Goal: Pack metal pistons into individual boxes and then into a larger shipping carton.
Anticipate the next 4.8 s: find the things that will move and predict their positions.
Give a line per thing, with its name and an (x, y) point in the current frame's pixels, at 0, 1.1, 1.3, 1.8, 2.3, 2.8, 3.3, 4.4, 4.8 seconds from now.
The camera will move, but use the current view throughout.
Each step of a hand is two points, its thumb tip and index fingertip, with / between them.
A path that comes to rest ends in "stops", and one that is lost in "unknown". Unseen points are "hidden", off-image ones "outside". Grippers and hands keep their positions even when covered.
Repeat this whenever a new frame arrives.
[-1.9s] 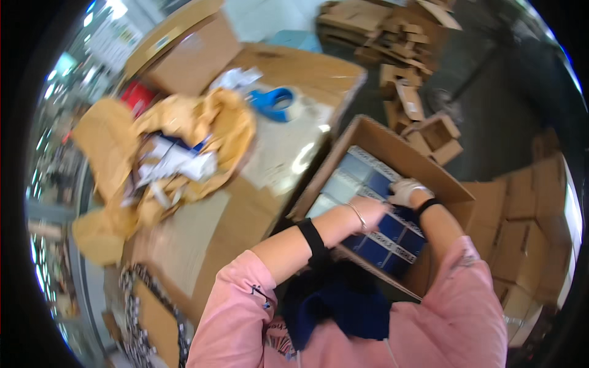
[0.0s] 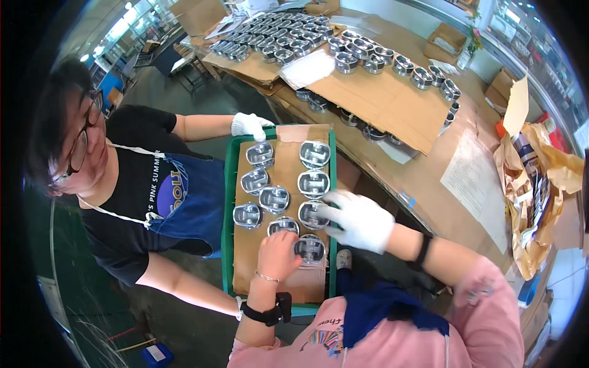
metal piston: (315, 155) (315, 155) (305, 162) (291, 183) (282, 167) (411, 140) (424, 127) stops
metal piston: (314, 183) (400, 85) (402, 90) stops
metal piston: (314, 214) (394, 106) stops
metal piston: (260, 154) (260, 154) (260, 154) (260, 162) (263, 151) (391, 109) (435, 108) stops
metal piston: (255, 180) (255, 180) (255, 180) (255, 180) (255, 180) (255, 180) (255, 180) (258, 191) (293, 119)
metal piston: (274, 199) (274, 199) (274, 199) (271, 207) (275, 208) (318, 152) (371, 80) stops
metal piston: (247, 215) (247, 215) (247, 215) (247, 215) (247, 215) (247, 215) (247, 215) (251, 218) (287, 155)
metal piston: (283, 229) (283, 229) (283, 229) (279, 240) (283, 237) (320, 190) (365, 101) (365, 94) (365, 94)
metal piston: (310, 249) (310, 249) (310, 249) (310, 249) (310, 249) (310, 249) hidden hidden (382, 183)
left hand: (300, 257)/(295, 241) (262, 253)/(256, 236) (267, 239)/(263, 219) (282, 241)/(282, 226) (284, 238)/(284, 229) (309, 193)/(312, 184) (361, 99)/(361, 93) (248, 217)/(254, 211) (273, 155)/(276, 146)
right hand: (332, 228)/(323, 211) (390, 99)/(390, 90) (322, 158)/(321, 151) (289, 170)/(278, 159) (276, 155)/(271, 157) (409, 142)/(398, 119) (424, 131)/(424, 119) (295, 270)/(293, 266) (392, 199)/(382, 191)

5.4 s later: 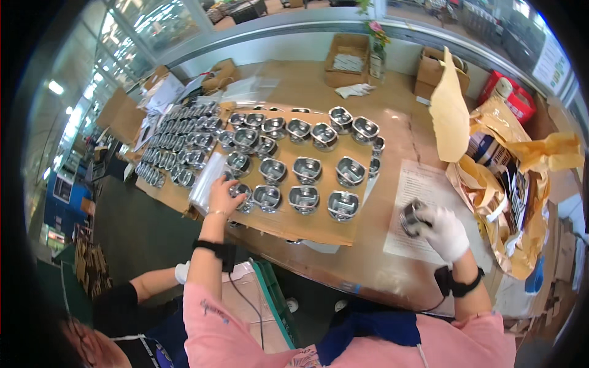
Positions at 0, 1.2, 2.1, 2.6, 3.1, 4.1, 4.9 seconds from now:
metal piston: (240, 196) (232, 185) stops
metal piston: (416, 218) (393, 181) stops
small blue MAHLE box: hidden hidden hidden (461, 299) (448, 276) (418, 266) (411, 277)
left hand: (243, 197)/(236, 183) (356, 304)/(371, 291) (375, 298)/(387, 281) (415, 258)/(419, 245) (410, 272)/(417, 267) (405, 258)/(409, 231) (401, 261)/(405, 249)
right hand: (419, 229)/(416, 223) (477, 262)/(487, 256) (548, 228)/(548, 231) (499, 280)/(517, 257) (442, 269)/(461, 247) (420, 252)/(426, 236) (405, 272)/(416, 259)

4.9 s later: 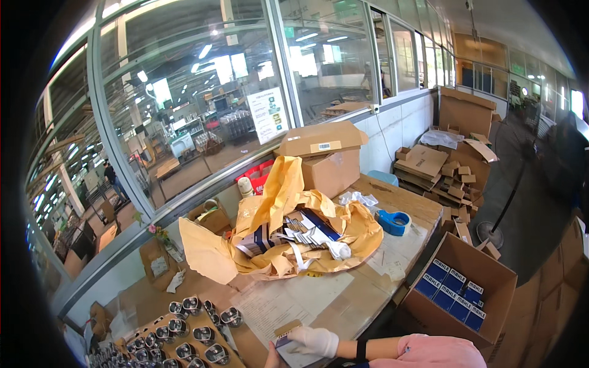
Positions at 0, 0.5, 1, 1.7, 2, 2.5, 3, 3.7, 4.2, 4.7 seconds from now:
small blue MAHLE box: (294, 348) (300, 339) (294, 331) stops
clear plastic bag: hidden hidden hidden outside outside outside outside outside outside (215, 352)
left hand: (288, 347)/(290, 338) (308, 362)/(267, 333) (302, 351)/(281, 333) outside outside outside outside outside outside outside/(229, 358)
right hand: (293, 349)/(289, 337) (294, 321)/(290, 309) (288, 318)/(290, 306) (260, 335)/(252, 323) (243, 359)/(235, 353) outside/(214, 361) outside outside (230, 358)/(230, 355) (231, 361)/(224, 350)

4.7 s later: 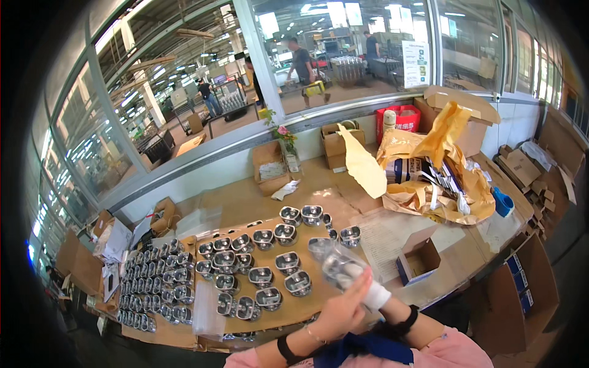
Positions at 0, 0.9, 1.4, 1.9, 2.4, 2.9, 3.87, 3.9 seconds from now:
metal piston: (341, 270) (392, 295) (406, 275) (407, 262) hidden hidden hidden hidden
small blue MAHLE box: (419, 261) (419, 261) (419, 261) (411, 260) (417, 259) (407, 256) (408, 266) (409, 267)
clear plastic bag: (339, 267) (390, 297) (406, 275) (407, 262) hidden hidden hidden hidden
left hand: (353, 302)/(364, 272) (390, 291)/(392, 275) (404, 286)/(396, 259) (400, 290)/(388, 258) (411, 283)/(409, 251) (407, 283)/(414, 253) (409, 286)/(400, 247) (409, 287)/(400, 248)
right hand: (345, 281)/(339, 268) (393, 302)/(401, 287) (410, 275)/(414, 259) (429, 253)/(435, 234) (417, 268)/(419, 243) (432, 214)/(423, 210) (416, 276)/(405, 251) (416, 276)/(406, 251)

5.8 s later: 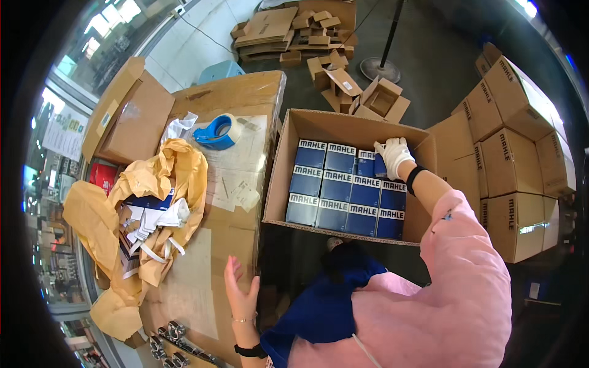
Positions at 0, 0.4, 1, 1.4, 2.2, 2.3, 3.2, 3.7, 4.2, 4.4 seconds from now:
small blue MAHLE box: (383, 165) (360, 195) (359, 211) (359, 211) (359, 211) (359, 211) (365, 191) (394, 163) stops
small blue MAHLE box: (366, 163) (366, 163) (364, 164) (351, 151) (354, 155) (362, 156) (367, 162) stops
left hand: (256, 279)/(230, 256) (260, 261)/(234, 235) (251, 273)/(227, 247) (253, 266)/(227, 241) (242, 280)/(217, 260) (243, 278)/(218, 258) (253, 265)/(231, 240) (252, 267)/(227, 243) (277, 243)/(283, 246) (257, 243)/(261, 249)
right hand: (393, 171)/(380, 142) (363, 216)/(356, 178) (378, 179)/(366, 148) (364, 169)/(358, 132) (367, 171)/(351, 136) (374, 170)/(359, 137) (373, 201)/(371, 158) (381, 192)/(381, 178) (289, 272)/(269, 240) (297, 269)/(275, 244)

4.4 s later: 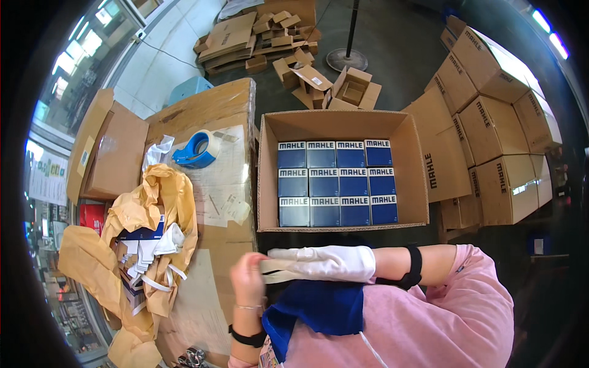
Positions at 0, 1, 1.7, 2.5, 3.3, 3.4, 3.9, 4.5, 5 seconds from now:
large cardboard shipping carton: (342, 171) (338, 177) (338, 181) (325, 176) (346, 197) (348, 193) (342, 185) (339, 188) (330, 193)
left hand: (256, 256)/(262, 260) (260, 221)/(251, 206) (271, 235)/(260, 207) (279, 246)/(267, 210) (337, 228)/(332, 218) (328, 242)/(329, 226) (317, 215)/(299, 189) (337, 205)/(319, 185) (344, 198)/(326, 179)
right hand: (301, 275)/(275, 254) (413, 173)/(412, 142) (399, 142)/(398, 120) (352, 118)/(351, 105) (364, 200)/(352, 179) (365, 206)/(352, 185) (338, 189)/(339, 176) (353, 184)/(351, 162) (214, 164)/(207, 150)

